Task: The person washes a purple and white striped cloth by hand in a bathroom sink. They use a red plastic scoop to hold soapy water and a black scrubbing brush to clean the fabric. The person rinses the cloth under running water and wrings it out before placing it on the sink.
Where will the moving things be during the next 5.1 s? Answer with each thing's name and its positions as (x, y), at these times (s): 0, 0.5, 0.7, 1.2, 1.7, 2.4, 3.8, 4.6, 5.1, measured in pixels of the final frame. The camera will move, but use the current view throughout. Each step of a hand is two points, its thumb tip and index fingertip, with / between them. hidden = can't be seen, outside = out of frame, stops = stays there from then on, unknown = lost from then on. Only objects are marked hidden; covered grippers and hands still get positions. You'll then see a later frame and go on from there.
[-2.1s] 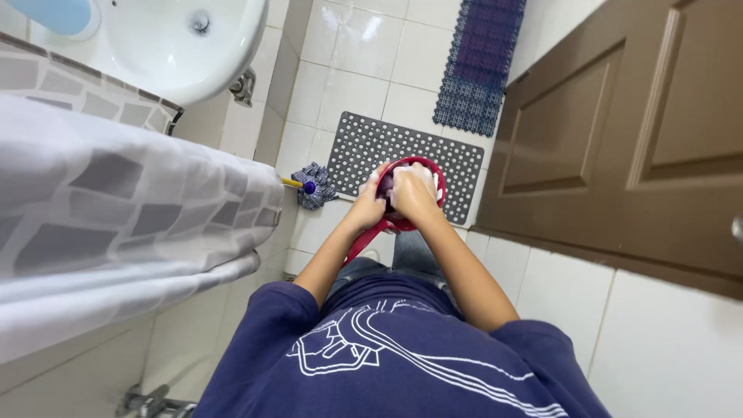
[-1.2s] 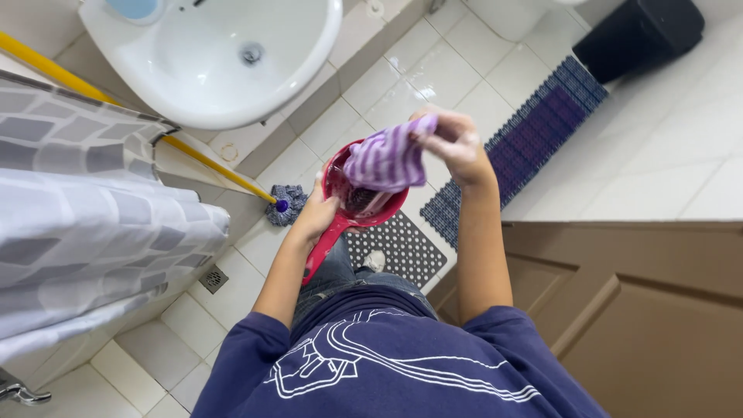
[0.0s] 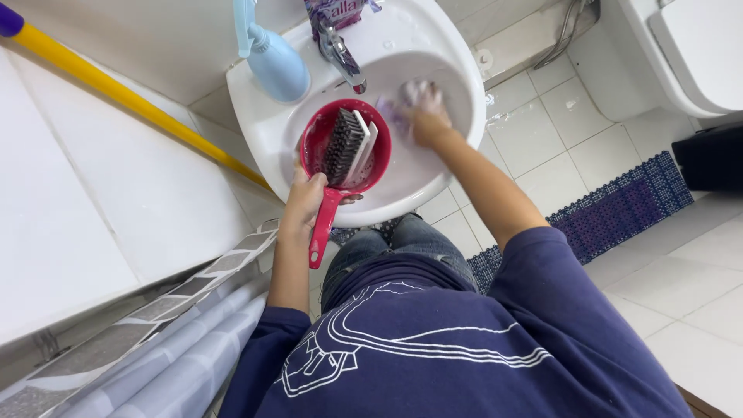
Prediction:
red plastic scoop: (342, 156) (340, 148) (345, 147) (359, 141) (374, 149) (376, 135) stops
purple and white striped cloth: (403, 104) (436, 110) (382, 190) (472, 71) (468, 30) (458, 86) (277, 205) (209, 146) (83, 144)
black-bristled scrubbing brush: (349, 147) (344, 140) (349, 140) (364, 136) (381, 141) (381, 125) stops
left hand: (326, 178)/(312, 146) (324, 178)/(307, 144) (330, 174)/(304, 140) (344, 165)/(328, 139) (354, 165)/(335, 148) (310, 173)/(309, 154) (285, 218)/(290, 197) (302, 209)/(260, 206) (269, 272)/(167, 288)
right hand: (400, 126)/(390, 109) (448, 120)/(430, 110) (389, 200)/(386, 184) (456, 97)/(462, 82) (452, 46)/(464, 41) (461, 106)/(474, 71) (297, 203)/(264, 205) (235, 167)/(214, 145) outside

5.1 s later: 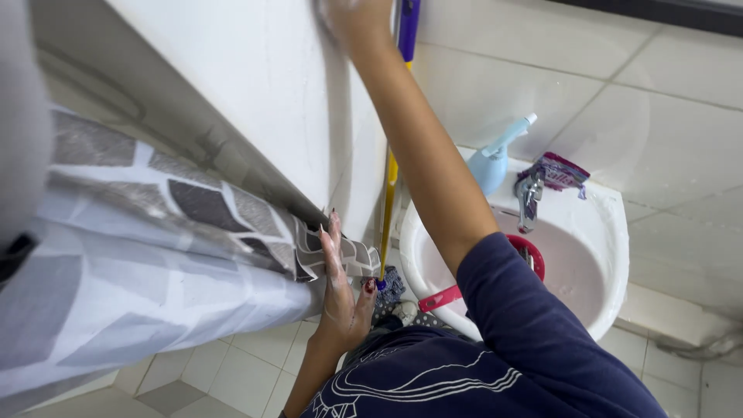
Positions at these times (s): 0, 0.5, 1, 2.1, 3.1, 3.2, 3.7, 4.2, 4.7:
red plastic scoop: (517, 258) (517, 258) (517, 258) (517, 258) (517, 258) (517, 258) (505, 265) (498, 269) (493, 272)
purple and white striped cloth: (356, 120) (292, 37) (321, 192) (379, 123) (370, 228) (389, 233) (474, 266) (494, 279) (513, 291)
left hand: (372, 277)/(318, 227) (364, 259)/(304, 220) (367, 250)/(306, 210) (364, 262)/(303, 217) (359, 260)/(325, 227) (360, 258)/(339, 233) (457, 292)/(451, 268) (461, 294)/(451, 284) (457, 292)/(449, 292)
right hand: outside/(332, 7) (313, 79)/(311, 46) (337, 173)/(343, 140) (369, 144)/(381, 129) (373, 232)/(370, 236) (395, 239)/(390, 246) (491, 284)/(485, 270) (473, 281)/(472, 281) (529, 300)/(526, 291)

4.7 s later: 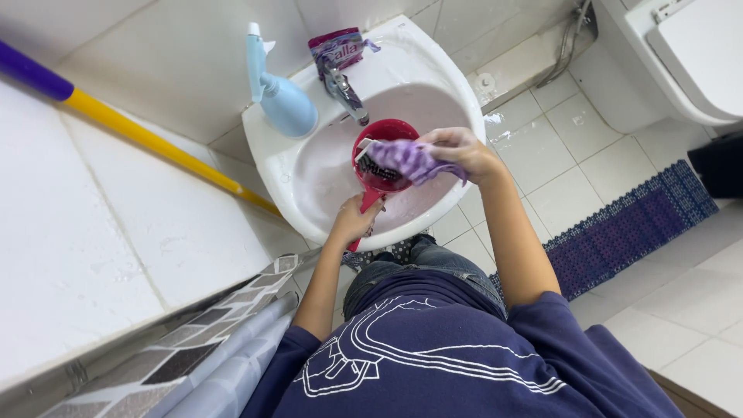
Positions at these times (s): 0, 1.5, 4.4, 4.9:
red plastic scoop: (385, 161) (371, 164) stops
purple and white striped cloth: (412, 159) (672, 163) outside outside
left hand: (381, 201)/(378, 207) (647, 152)/(631, 140) outside outside
right hand: (427, 154)/(420, 149) (695, 170)/(682, 179) unknown

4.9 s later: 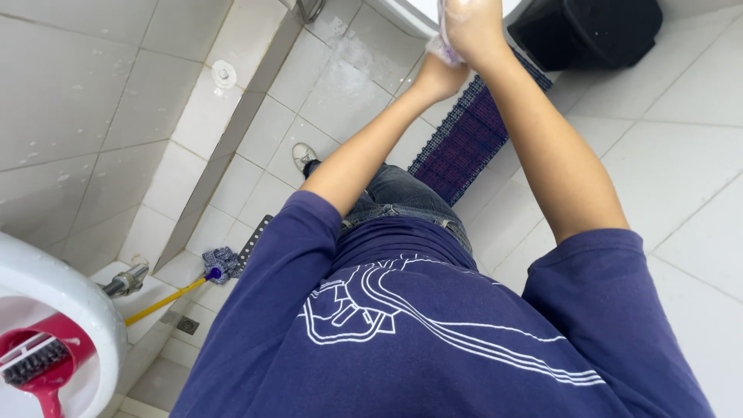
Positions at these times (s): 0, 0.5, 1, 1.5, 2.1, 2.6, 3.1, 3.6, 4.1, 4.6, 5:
purple and white striped cloth: (446, 39) (505, 59) (356, 79) (75, 292) outside outside outside stops
black-bristled scrubbing brush: (34, 360) (34, 360) (34, 360) (34, 360) (37, 361) (46, 365) (37, 369) (25, 362) (4, 383) (30, 341) (33, 318)
left hand: (469, 59)/(470, 58) (507, 89)/(498, 57) (355, 87)/(353, 75) (122, 269)/(122, 262) (28, 388)/outside (38, 391)/(8, 395) (12, 410)/(13, 413) outside/(1, 398) outside (11, 380)/(15, 364) (5, 362)/(12, 340)

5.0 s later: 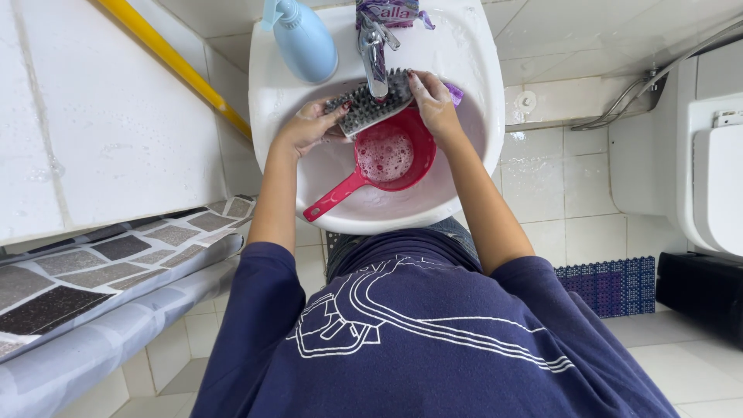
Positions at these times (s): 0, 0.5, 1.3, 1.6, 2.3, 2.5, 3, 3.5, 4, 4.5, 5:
black-bristled scrubbing brush: (374, 102) (415, 91) (389, 111) (361, 114) (355, 114) (362, 107) (395, 103) (393, 107) (406, 107) (402, 103) (493, 50)
left hand: (344, 109)/(347, 99) (375, 89)/(373, 72) (347, 91)/(354, 93) (330, 100)/(330, 103) (328, 99)/(335, 99) (344, 89)/(352, 90) (356, 83)/(362, 86) (359, 82)/(366, 87) (378, 87)/(378, 80) (357, 91)/(358, 91) (391, 148)/(382, 144)
right hand: (415, 76)/(409, 73) (436, 80)/(442, 78) (428, 96)/(414, 90) (389, 95)/(386, 90) (373, 99)/(378, 82) (368, 106)/(373, 89) (373, 100)/(379, 87) (399, 130)/(401, 84) (401, 129)/(411, 84) (405, 130)/(411, 87) (492, 59)/(498, 70)

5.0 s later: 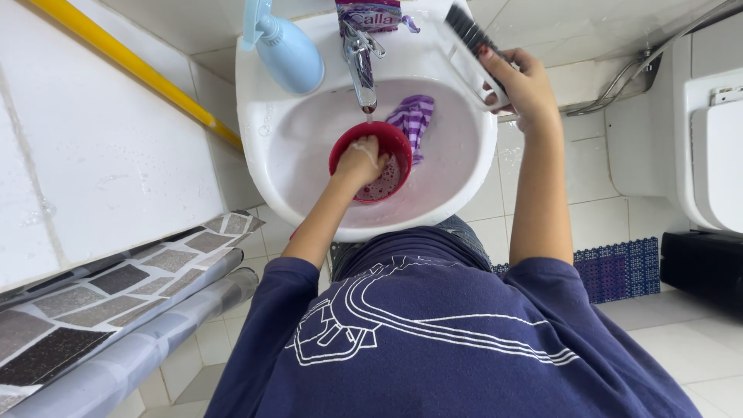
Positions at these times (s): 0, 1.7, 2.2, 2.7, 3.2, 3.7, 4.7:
red plastic scoop: (370, 163) (347, 145) (357, 130) stops
black-bristled scrubbing brush: (476, 52) (454, 48) stops
left hand: (384, 149)/(375, 146) (317, 148)/(306, 167) (328, 141)/(318, 161) (336, 140)/(328, 156) (333, 151)/(328, 169) stops
right hand: (479, 57)/(486, 66) (389, 23)/outside (390, 20)/outside (397, 69)/(394, 43) (389, 68)/(382, 35) (383, 69)/(380, 33) (379, 75)/(381, 38)

